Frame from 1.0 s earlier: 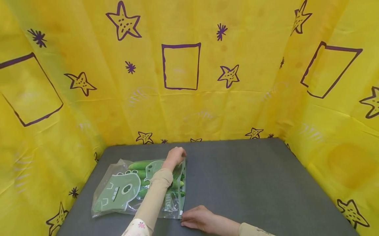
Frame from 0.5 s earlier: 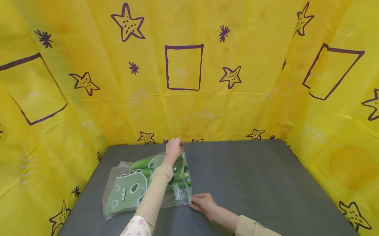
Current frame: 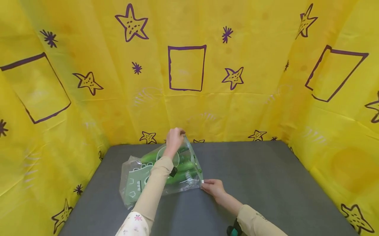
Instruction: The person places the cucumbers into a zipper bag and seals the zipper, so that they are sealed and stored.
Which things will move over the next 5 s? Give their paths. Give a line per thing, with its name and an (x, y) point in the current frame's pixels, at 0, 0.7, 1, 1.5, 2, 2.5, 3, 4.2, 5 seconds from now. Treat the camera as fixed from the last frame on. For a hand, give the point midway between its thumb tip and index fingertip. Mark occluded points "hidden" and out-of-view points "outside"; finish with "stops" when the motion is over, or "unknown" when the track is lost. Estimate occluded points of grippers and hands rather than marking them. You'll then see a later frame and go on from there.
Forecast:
clear zipper bag of cucumbers with green cartoon print: (163, 172) (190, 152) (197, 151) (201, 156) (200, 159) (198, 160) (194, 161) (197, 162) (196, 163)
left hand: (182, 134) (183, 115) (175, 116) (165, 121) (155, 124) (153, 124) (215, 124) (215, 134) (194, 132)
right hand: (199, 186) (228, 149) (235, 136) (241, 125) (243, 125) (239, 127) (225, 131) (218, 134) (228, 131)

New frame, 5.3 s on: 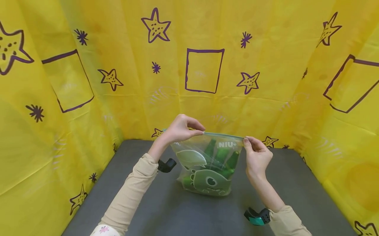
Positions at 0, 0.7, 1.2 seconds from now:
left hand: (200, 133) (179, 129) (175, 133)
right hand: (243, 137) (255, 139) (263, 141)

